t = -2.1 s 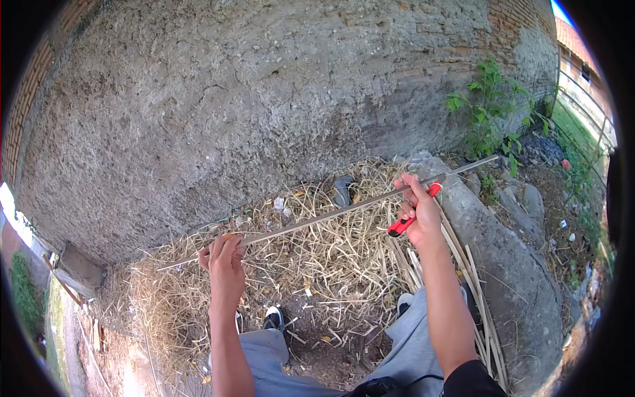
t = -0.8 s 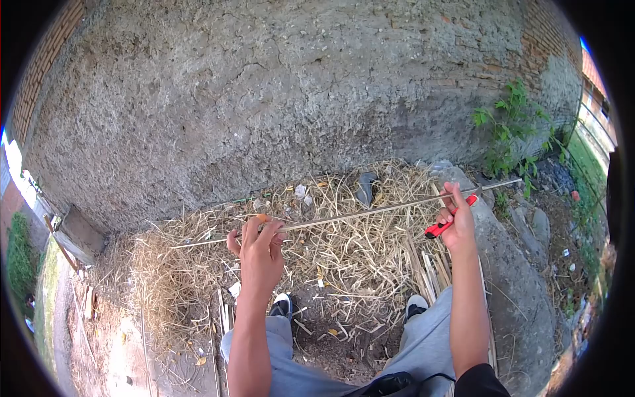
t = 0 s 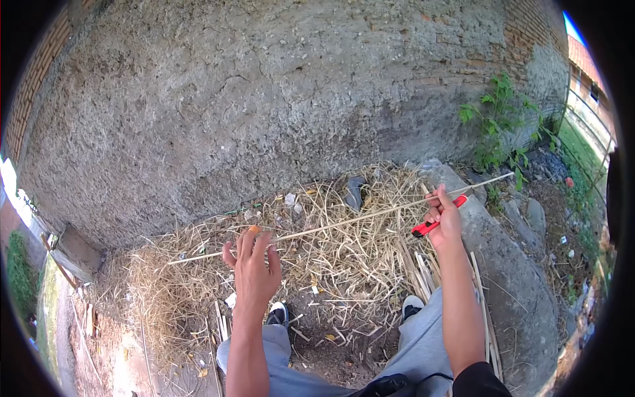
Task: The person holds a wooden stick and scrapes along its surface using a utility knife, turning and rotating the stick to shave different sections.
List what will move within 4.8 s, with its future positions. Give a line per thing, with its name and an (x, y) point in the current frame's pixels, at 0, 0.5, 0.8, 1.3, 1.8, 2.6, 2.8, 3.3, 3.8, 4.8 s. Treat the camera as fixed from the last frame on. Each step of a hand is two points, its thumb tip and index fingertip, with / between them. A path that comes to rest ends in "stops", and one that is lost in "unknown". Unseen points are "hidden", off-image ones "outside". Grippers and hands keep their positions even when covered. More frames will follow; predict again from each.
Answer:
long thin wooden stick: (343, 223) (338, 234) (342, 233) (340, 231) (324, 227) (313, 231) (335, 235) (348, 249) (347, 248) (321, 254)
red utility knife: (440, 217) (434, 219) (432, 221) (434, 221) (424, 232) (380, 250) (377, 248) (377, 249) (384, 240) (335, 278)
left hand: (272, 250)/(270, 236) (308, 245)/(302, 231) (307, 247)/(306, 247) (280, 251)/(283, 252) (286, 252)/(283, 254) (292, 256)/(294, 247) (310, 262)/(309, 253) (331, 276)/(330, 265) (318, 292)/(304, 284) (311, 283)/(306, 290)
right hand: (443, 185)/(436, 193) (436, 187)/(429, 196) (435, 188)/(425, 194) (430, 191)/(423, 187) (436, 198)/(420, 204) (357, 242)/(353, 244) (356, 238)/(351, 235) (354, 234)/(357, 238) (363, 223)/(366, 229) (329, 281)/(332, 275)

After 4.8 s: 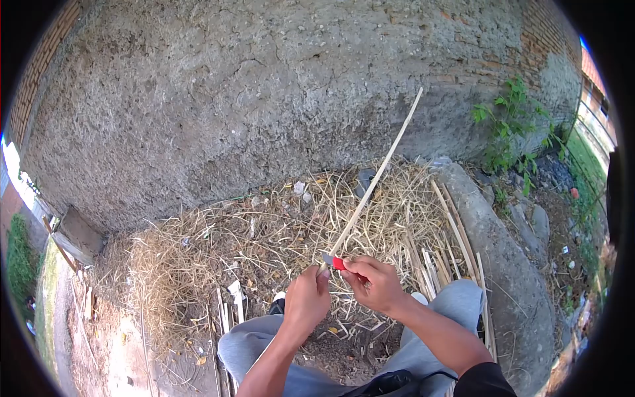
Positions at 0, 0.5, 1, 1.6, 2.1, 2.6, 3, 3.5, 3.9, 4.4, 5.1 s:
long thin wooden stick: (337, 245) (349, 246) (351, 244) (360, 231) (360, 228) (361, 228) (360, 242) (370, 258) (352, 248) stops
red utility knife: (351, 270) (360, 271) (367, 267) (371, 259) (372, 255) (375, 251) (386, 241) (435, 207) (429, 220) (365, 276) (359, 278)
left hand: (326, 274)/(320, 282) (334, 273)/(337, 280) (338, 269)/(340, 277) (341, 267)/(337, 276) (344, 266)/(338, 277) (342, 269)/(337, 279) (341, 279)/(335, 290) (319, 324)/(317, 326) (305, 308)/(304, 313) (330, 281)/(335, 287) (332, 281)/(338, 285)
right hand: (344, 273)/(348, 267) (352, 273)/(358, 268) (360, 270)/(366, 268) (363, 261)/(369, 258) (366, 255)/(371, 252) (368, 251)/(374, 250) (378, 240)/(384, 240) (429, 203)/(433, 211) (422, 214)/(426, 222) (356, 278)/(366, 275) (351, 280)/(359, 278)

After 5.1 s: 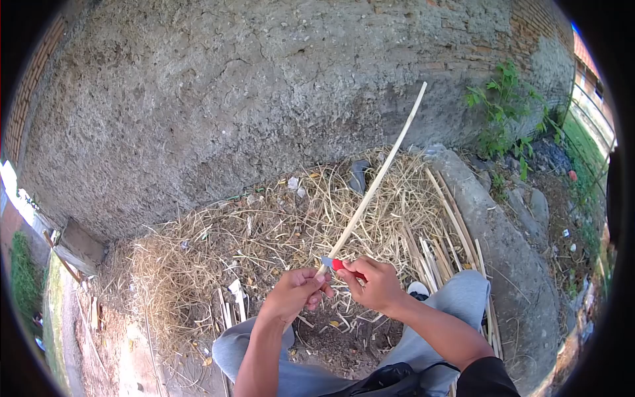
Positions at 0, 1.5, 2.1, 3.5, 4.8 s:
long thin wooden stick: (341, 241) (341, 230) (344, 232) (368, 259) (345, 258)
red utility knife: (350, 271) (356, 253) (376, 225) (391, 241) (370, 260)
left hand: (323, 275)/(330, 280) (323, 265)/(330, 273) (322, 279)/(327, 288) (324, 334)/(312, 324) (337, 293)/(337, 302)
right hand: (342, 274)/(350, 272) (346, 251)/(353, 251) (366, 224)/(374, 227) (398, 215)/(388, 225) (363, 258)/(369, 259)

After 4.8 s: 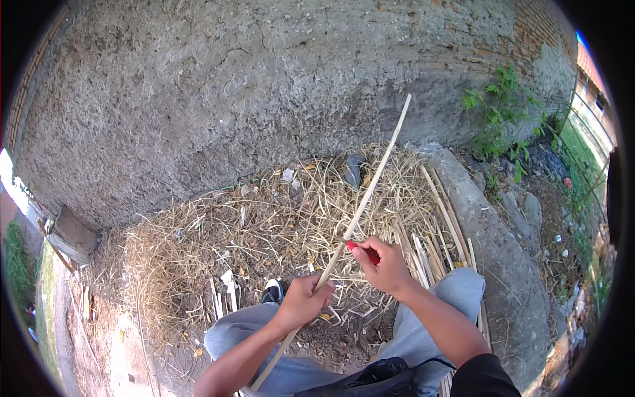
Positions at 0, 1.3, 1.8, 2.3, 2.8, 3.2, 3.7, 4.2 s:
long thin wooden stick: (340, 249) (346, 241) (371, 259) (343, 263) (344, 253) (339, 255) (367, 272) (336, 273)
red utility knife: (365, 252) (369, 235) (425, 194) (376, 257) (360, 276) (361, 261) (414, 208) (391, 240)
left hand: (331, 284)/(331, 294) (337, 282)/(339, 296) (332, 321)/(331, 334) (322, 309)/(328, 315) (325, 297)/(330, 308) (323, 307)/(326, 317) (319, 356)/(317, 363) (289, 361)/(294, 375)
right hand: (358, 250)/(363, 251) (360, 234)/(366, 233) (418, 192)/(421, 197) (368, 255)/(373, 259) (352, 275)/(357, 272) (354, 263)/(361, 260) (406, 209)/(411, 213) (383, 240)/(386, 243)

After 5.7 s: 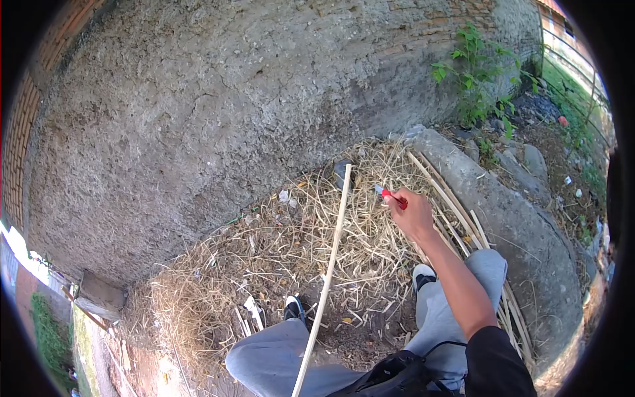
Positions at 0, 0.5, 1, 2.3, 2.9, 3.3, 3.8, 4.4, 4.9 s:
long thin wooden stick: hidden (314, 295) (318, 272) (340, 286) (337, 281) (341, 285) (335, 285) (337, 285) (334, 293)
red utility knife: hidden (346, 279) (339, 292) (374, 213) (387, 231) (384, 227) (379, 232) (383, 235) (404, 212)

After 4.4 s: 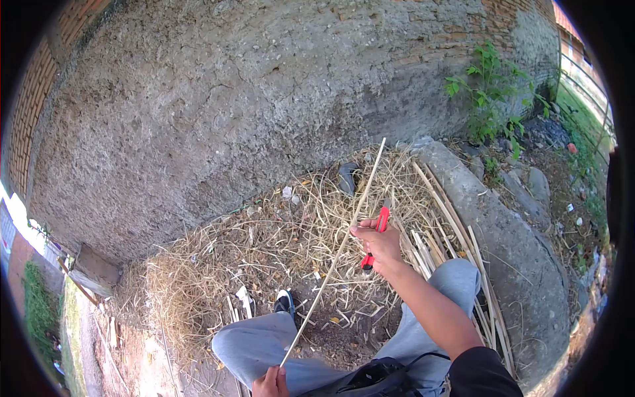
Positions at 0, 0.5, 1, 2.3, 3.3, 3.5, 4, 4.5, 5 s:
long thin wooden stick: (326, 281) (324, 289) (311, 277) (316, 211) (300, 217) (292, 217) (292, 219) (300, 214) (329, 231)
red utility knife: (376, 238) (399, 218) (389, 224) (398, 193) (390, 197) (385, 203) (385, 210) (383, 210) (378, 208)
left hand: (281, 372)/(280, 372) (274, 372)/(274, 370) (239, 335)/(236, 332) (272, 231)/(273, 228) (267, 238)/(267, 237) (260, 234)/(259, 233) (256, 235)/(255, 229) (248, 236)/(249, 234) (286, 281)/(279, 277)
right hand: (354, 228)/(360, 226) (389, 199)/(391, 198) (379, 200)/(373, 200) (398, 165)/(392, 168) (381, 177)/(381, 176) (379, 181)/(380, 180) (379, 189)/(380, 188) (374, 189)/(375, 190) (361, 189)/(360, 195)

